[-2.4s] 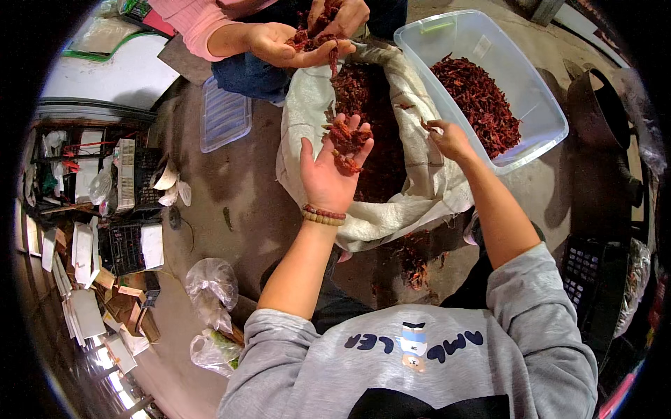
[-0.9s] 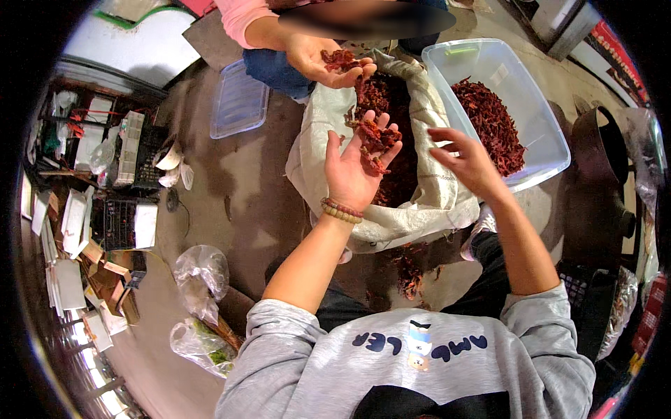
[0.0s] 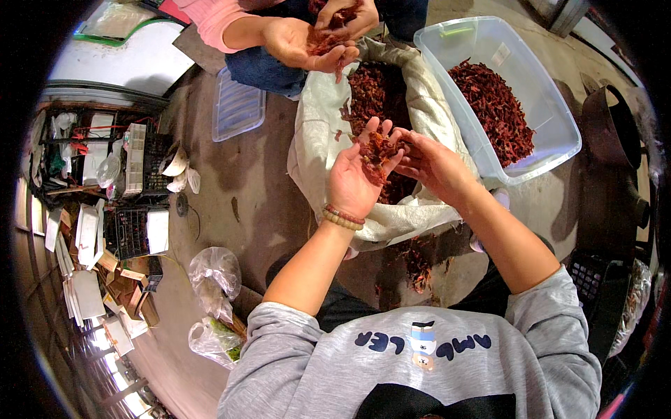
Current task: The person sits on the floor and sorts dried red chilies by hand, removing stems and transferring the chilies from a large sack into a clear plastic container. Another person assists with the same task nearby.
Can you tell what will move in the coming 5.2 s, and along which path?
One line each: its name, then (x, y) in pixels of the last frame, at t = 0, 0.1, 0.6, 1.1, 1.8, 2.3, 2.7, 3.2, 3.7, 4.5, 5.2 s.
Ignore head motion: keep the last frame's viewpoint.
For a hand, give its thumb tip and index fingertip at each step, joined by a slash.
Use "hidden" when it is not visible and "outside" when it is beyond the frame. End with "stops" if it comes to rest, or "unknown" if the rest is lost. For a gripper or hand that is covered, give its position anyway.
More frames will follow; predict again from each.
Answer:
handful of dried red chilies: (379, 153) (374, 154) (377, 152) (383, 145) (387, 149) (475, 104) hidden hidden hidden hidden hidden
left hand: (356, 141)/(375, 119) (352, 140)/(373, 119) (328, 138)/(367, 126) (335, 133)/(361, 99) (355, 118)/(370, 95) (351, 109)/(366, 90) (371, 128)/(371, 114) (342, 198)/(340, 191) (355, 181)/(355, 168) (373, 191)/(378, 180) (359, 155)/(372, 142)
right hand: (414, 132)/(395, 133) (413, 131)/(393, 133) (409, 134)/(384, 136) (401, 116)/(370, 107) (407, 123)/(371, 116) (501, 91)/(467, 82) (518, 89)/(500, 86) (417, 247)/(421, 235) (417, 246)/(416, 231) (415, 233)/(417, 218) (419, 203)/(417, 189)

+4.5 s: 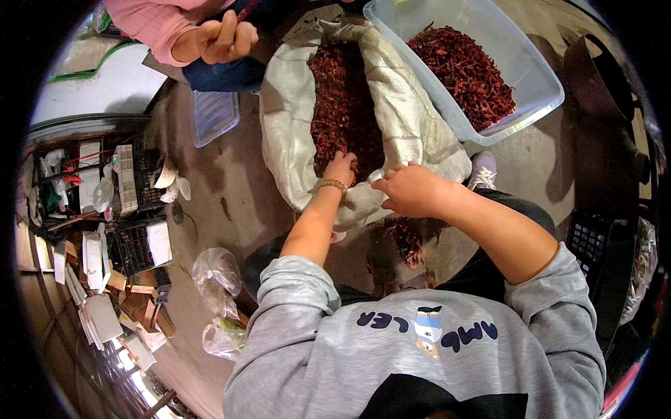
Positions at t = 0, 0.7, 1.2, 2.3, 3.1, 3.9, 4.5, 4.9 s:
white woven sack of chilies: (354, 128) (347, 128) (327, 121) stops
handful of dried red chilies: hidden (320, 148) (340, 151) (303, 134) (311, 133) (306, 135) (317, 140) (299, 138)
small bunch of dried chilies and stems: hidden hidden (371, 93) (363, 121) (379, 112) (385, 114) (370, 106) (375, 122)
left hand: (348, 170)/(353, 158) (310, 137)/(322, 122) (326, 131)/(347, 121) (283, 128)/(303, 98) (290, 128)/(308, 96) (286, 130)/(306, 99) (301, 133)/(321, 103) (285, 130)/(304, 100)
right hand: (386, 208)/(386, 191) (381, 175)/(380, 161) (363, 89)/(353, 95) (347, 114)/(345, 122) (375, 90)/(365, 100) (373, 81)/(375, 94) (342, 118)/(347, 111) (350, 119)/(348, 124)

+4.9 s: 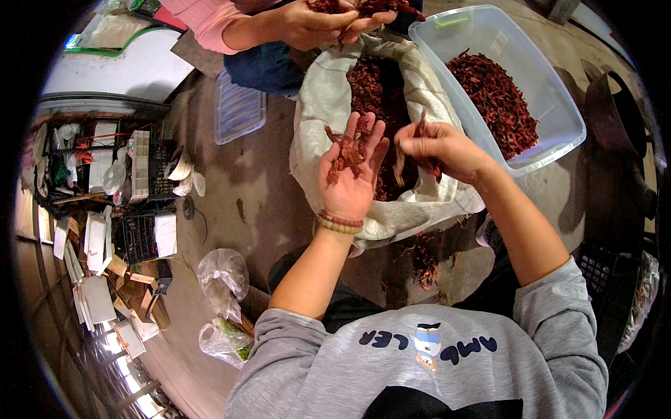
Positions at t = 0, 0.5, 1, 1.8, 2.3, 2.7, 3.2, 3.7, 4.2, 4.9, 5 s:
handful of dried red chilies: (348, 152) (351, 153) (362, 154) (353, 155) (357, 158) (364, 161) (364, 162) (361, 161) (358, 165) stops
small bunch of dried chilies and stems: (426, 148) (427, 144) (422, 145) (420, 144) (419, 145) (407, 144) (399, 147) (409, 146) (417, 155) (409, 151) (404, 154)
left hand: (336, 142)/(357, 114) (338, 144)/(360, 114) (348, 146)/(370, 117) (339, 145)/(360, 114) (347, 147)/(359, 114) (351, 142)/(367, 123) (355, 142)/(366, 112) (347, 146)/(358, 113) (342, 146)/(357, 113) (348, 149)/(363, 118) (347, 148)/(361, 117)
right hand: (403, 141)/(398, 145) (410, 117)/(401, 121) (412, 117)/(400, 120) (406, 124)/(397, 125) (398, 131)/(394, 134) (380, 152)/(374, 145) (381, 166)/(374, 146) (384, 145)/(379, 152) (397, 136)/(389, 142) (381, 156)/(374, 148) (380, 170)/(371, 155)

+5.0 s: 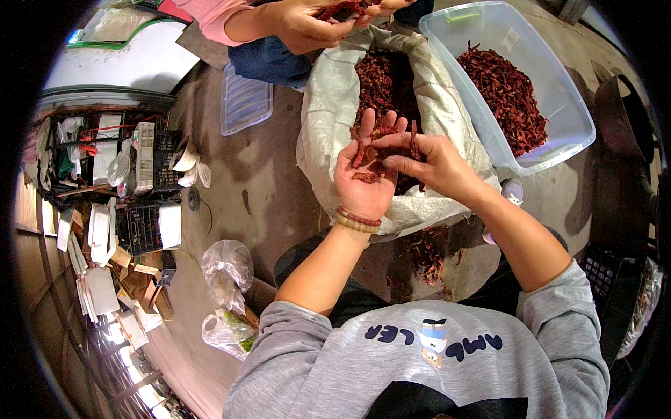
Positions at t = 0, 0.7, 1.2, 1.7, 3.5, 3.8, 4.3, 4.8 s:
handful of dried red chilies: (368, 159) (374, 160) (378, 162) (379, 163) (372, 157) (368, 155) (377, 162) (383, 152)
small bunch of dried chilies and stems: (415, 148) (433, 134) (437, 131) (433, 132) (436, 136) (435, 141) (413, 155) (439, 136)
right hand: (390, 164)/(381, 148) (405, 143)/(401, 129) (408, 127)/(403, 130) (404, 134)/(397, 130) (409, 141)/(408, 144) (410, 148)/(410, 152) (396, 170)/(397, 153) (415, 124)/(411, 136)

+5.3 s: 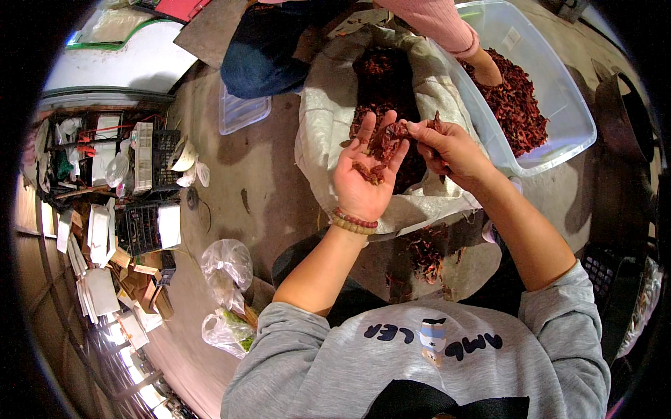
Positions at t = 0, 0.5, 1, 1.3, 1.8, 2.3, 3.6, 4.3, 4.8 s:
handful of dried red chilies: (381, 152) (387, 151) (396, 154) (399, 153) (400, 156) (401, 153) (440, 142) hidden hidden
small bunch of dried chilies and stems: (436, 138) (451, 134) (446, 132) (457, 129) (450, 129) (424, 150) hidden hidden hidden
left hand: (358, 140)/(371, 114) (368, 136)/(383, 109) (377, 134)/(394, 108) (379, 134)/(397, 106) (384, 134)/(399, 106) (387, 135)/(403, 107) (427, 125)/(443, 109) (414, 143)/(412, 132) (356, 209)/(354, 209)
right hand: (414, 123)/(414, 139) (427, 117)/(425, 125) (420, 138)/(421, 131) (433, 122)/(430, 127) (420, 132)/(422, 132) (413, 161)/(419, 151) (458, 213)/(464, 200) (434, 234)/(445, 221) (418, 227)/(405, 199)

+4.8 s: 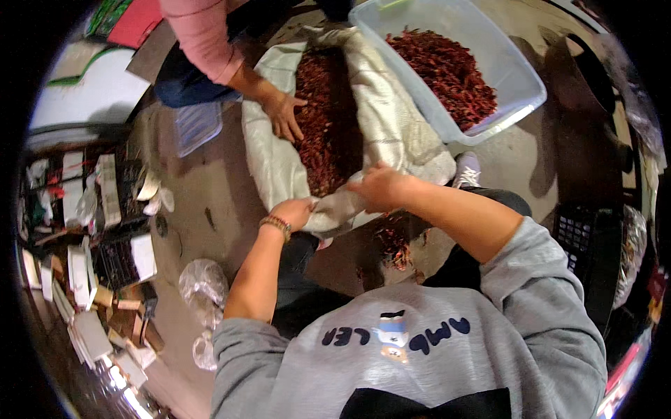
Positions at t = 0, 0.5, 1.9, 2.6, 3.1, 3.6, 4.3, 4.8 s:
left hand: (309, 207)/(308, 208) (335, 179)/(334, 150) (364, 181)/(356, 167) (289, 178)/(292, 158) (379, 148)/(383, 135) (318, 155)/(327, 135) (397, 129)/(401, 106) (309, 137)/(303, 115)
right hand: (370, 214)/(354, 189) (369, 216)/(364, 206) (365, 210)/(362, 197) (404, 196)/(397, 175) (414, 163)/(411, 161) stops

